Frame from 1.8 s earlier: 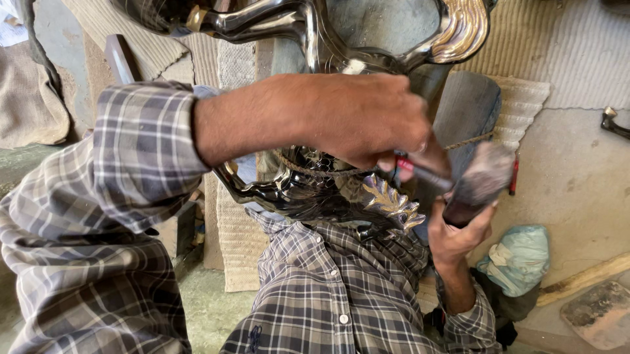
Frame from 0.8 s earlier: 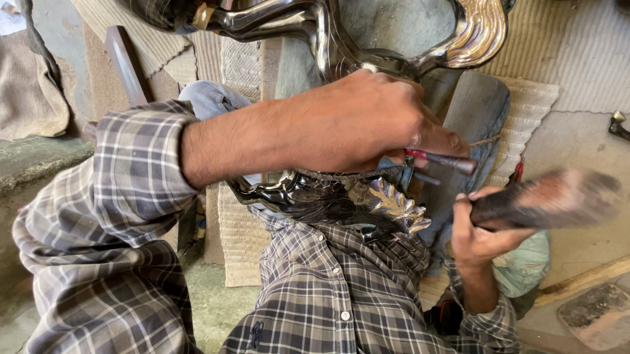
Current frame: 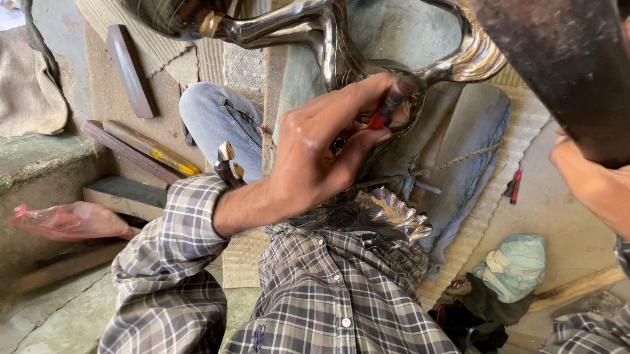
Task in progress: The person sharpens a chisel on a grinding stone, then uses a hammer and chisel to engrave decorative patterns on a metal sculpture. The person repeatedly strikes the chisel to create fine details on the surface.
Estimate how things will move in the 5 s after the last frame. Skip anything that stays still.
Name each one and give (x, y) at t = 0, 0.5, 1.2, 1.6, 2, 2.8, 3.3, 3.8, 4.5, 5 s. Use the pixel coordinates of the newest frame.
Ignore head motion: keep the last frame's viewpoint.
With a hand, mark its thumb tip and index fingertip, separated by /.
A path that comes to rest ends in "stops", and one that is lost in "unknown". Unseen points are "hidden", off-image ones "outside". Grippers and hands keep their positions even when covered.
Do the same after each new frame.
red-banded metal chisel: (387, 108) (370, 120) (433, 144) (428, 176) (416, 200) (354, 134) (333, 145) (360, 144) (397, 144) (416, 170)
dark wooden mallet stick: (566, 69) (503, 78) (566, 234) (515, 214) (502, 270) (542, 172) (466, 114) (436, 133) (550, 113) (473, 154)
left hand: (380, 131)/(384, 81) (371, 136)/(361, 101) (394, 144)/(466, 126) (405, 173)/(447, 176) (393, 190)/(420, 210) (358, 153)/(345, 111) (354, 150)/(321, 127) (358, 156)/(337, 135) (381, 161)/(404, 122) (389, 174)/(447, 152)
right hand: (532, 144)/(585, 57) (528, 138)/(579, 54) (529, 210)/outside (468, 207)/(536, 219) (472, 210)/(508, 214) (453, 197)/(499, 187) (510, 166)/(560, 121) (541, 168)/(498, 140) (509, 182)/(547, 121) (458, 195)/(513, 160)

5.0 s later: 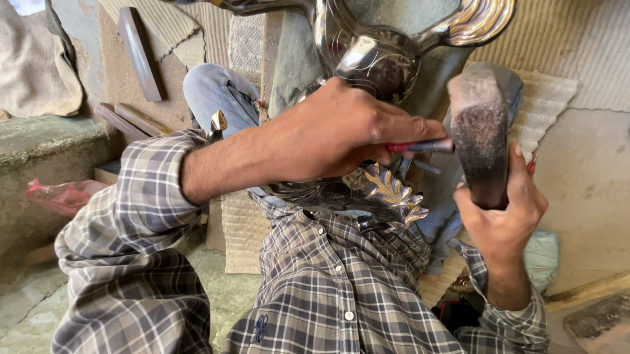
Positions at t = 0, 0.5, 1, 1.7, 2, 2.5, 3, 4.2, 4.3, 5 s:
red-banded metal chisel: (415, 147) (350, 115) (332, 138) (403, 111) (405, 117) (428, 143) (413, 166) (429, 161) (431, 154) (375, 116)
dark wooden mallet stick: (481, 136) (539, 156) (531, 137) (546, 170) (553, 208) (529, 152) (461, 185) (466, 185) (525, 200) (578, 160)
left hand: (388, 153)/(448, 126) (307, 125)/(348, 100) (314, 137)/(339, 122) (388, 132)/(417, 88) (389, 135)/(420, 93) (400, 140)/(450, 127) (387, 166)/(426, 160) (395, 141)/(434, 138) (396, 133)/(436, 134) (373, 129)/(374, 97)
right hand: (464, 181)/(524, 141) (453, 189)/(498, 167) (457, 179)/(496, 153) (468, 192)/(523, 176) (510, 190)/(608, 181) (450, 198)/(505, 166) (436, 216)/(494, 201) (442, 211)/(498, 196) (449, 209)/(526, 201) (512, 175)/(570, 146)

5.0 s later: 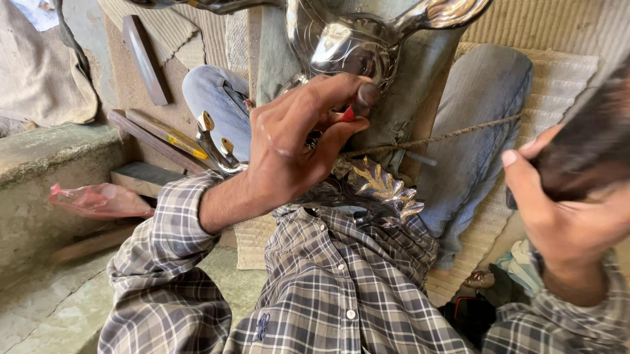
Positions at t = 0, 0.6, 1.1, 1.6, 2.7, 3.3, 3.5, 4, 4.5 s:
red-banded metal chisel: (356, 106) (388, 108) (382, 105) (361, 112) (394, 103) (431, 122) (430, 137) (430, 143) (431, 144)
dark wooden mallet stick: (586, 143) (589, 103) (487, 113) (486, 84) (578, 171) (499, 121) (486, 146) (509, 167) (482, 168)
left hand: (357, 120)/(351, 86) (363, 116)/(398, 88) (374, 103)/(397, 78) (367, 118)/(361, 94) (372, 120)/(401, 84) (388, 105)/(451, 98) (388, 119)/(447, 116) (407, 126)/(445, 123) (397, 130)/(409, 123)
right hand: (515, 163)/(574, 128) (518, 159)/(572, 100) (489, 166)/(539, 116) (538, 149)/(542, 125) (545, 158)/(579, 148) (469, 173)/(516, 137) (451, 187)/(514, 152) (448, 199)/(520, 177) (449, 195)/(518, 178)

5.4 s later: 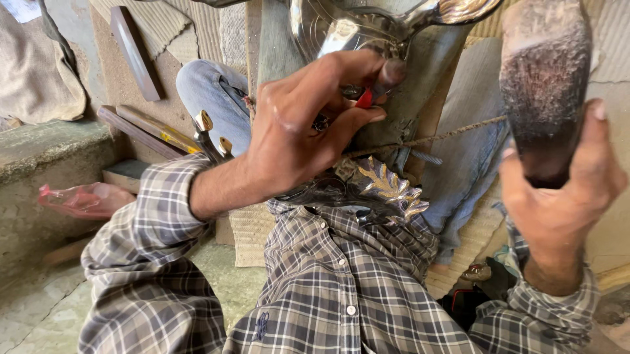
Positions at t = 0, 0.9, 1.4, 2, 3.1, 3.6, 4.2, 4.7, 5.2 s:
red-banded metal chisel: (377, 88) (373, 93) (388, 95) (414, 87) (440, 139) (441, 142) (432, 89) (363, 69) (355, 81)
dark wooden mallet stick: (544, 90) (555, 79) (560, 75) (547, 83) (544, 168) (505, 161) (528, 95) (527, 73) outside
left hand: (377, 103)/(379, 62) (382, 106)/(371, 77) (387, 111)/(389, 77) (394, 110)/(422, 63) (407, 134)/(455, 121) (409, 115)/(455, 121) (401, 108)/(444, 56) (377, 90)/(377, 49) (374, 103)/(362, 72)
right hand: (523, 145)/(590, 116) (613, 146)/(621, 144) (576, 153)/(580, 137) (543, 139)/(570, 114) (468, 181)/(562, 185) (464, 183)/(540, 177) (525, 155)/(606, 109) (565, 129)/(593, 70) outside

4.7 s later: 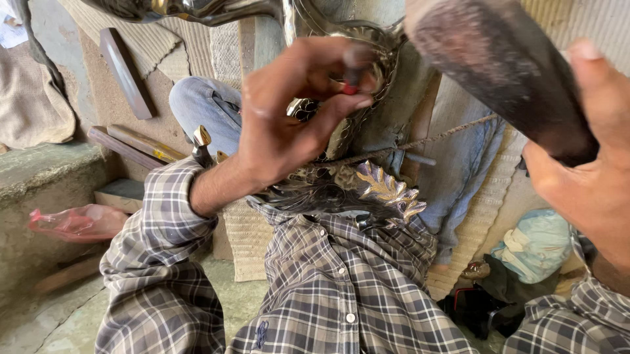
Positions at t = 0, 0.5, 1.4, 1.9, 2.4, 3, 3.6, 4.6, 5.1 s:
red-banded metal chisel: (352, 77) (346, 89) (402, 99) (434, 141) (410, 175) (437, 128) (456, 93) (390, 51) (410, 57)
dark wooden mallet stick: (507, 74) outside (628, 86) (539, 133) (489, 196) (586, 195) outside outside outside
left hand: (367, 96)/(365, 57) (365, 109)/(352, 79) (383, 115)/(401, 86) (410, 133)/(462, 128) (387, 172)/(437, 173) (399, 124)/(456, 110) (423, 115)/(472, 67) (400, 88)/(391, 31) (400, 93)/(417, 30)
right hand: (548, 124)/(568, 68) (611, 122)/(617, 90) (569, 143)/(584, 117) (487, 175)/(553, 145) (469, 196)/(537, 224) (537, 181)/outside (574, 139)/outside outside outside

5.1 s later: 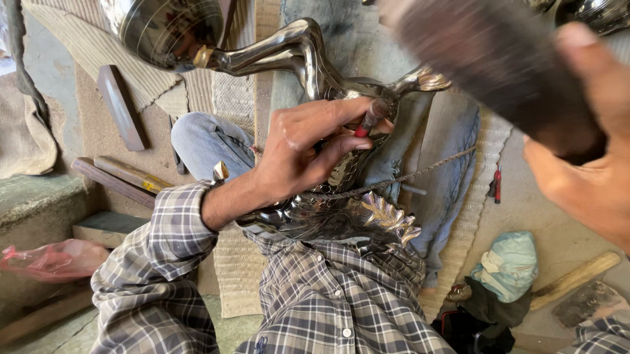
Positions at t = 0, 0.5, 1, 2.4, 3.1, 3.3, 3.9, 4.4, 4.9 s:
red-banded metal chisel: (368, 120) (356, 121) (336, 116) (377, 160) (378, 138) (376, 139) (338, 144) hidden hidden
dark wooden mallet stick: (497, 69) (456, 95) (499, 100) (421, 180) (478, 167) (420, 149) (423, 124) (401, 141) (399, 175)
left hand: (363, 143)/(371, 104) (361, 136)/(359, 107) (348, 137)/(348, 110) (353, 147)/(395, 144) (339, 141)/(387, 114) (341, 144)/(390, 115) (338, 151)/(345, 123) (318, 166)/(306, 162) (316, 170)/(300, 158)
right hand: (532, 137)/(525, 57) (547, 128)/(521, 66) (491, 142)/(546, 97) (395, 219)/(437, 187) (427, 198)/(491, 173) (421, 190)/(464, 159) (462, 169)/(498, 120) (484, 170)/(448, 134) (486, 187)/(450, 161)

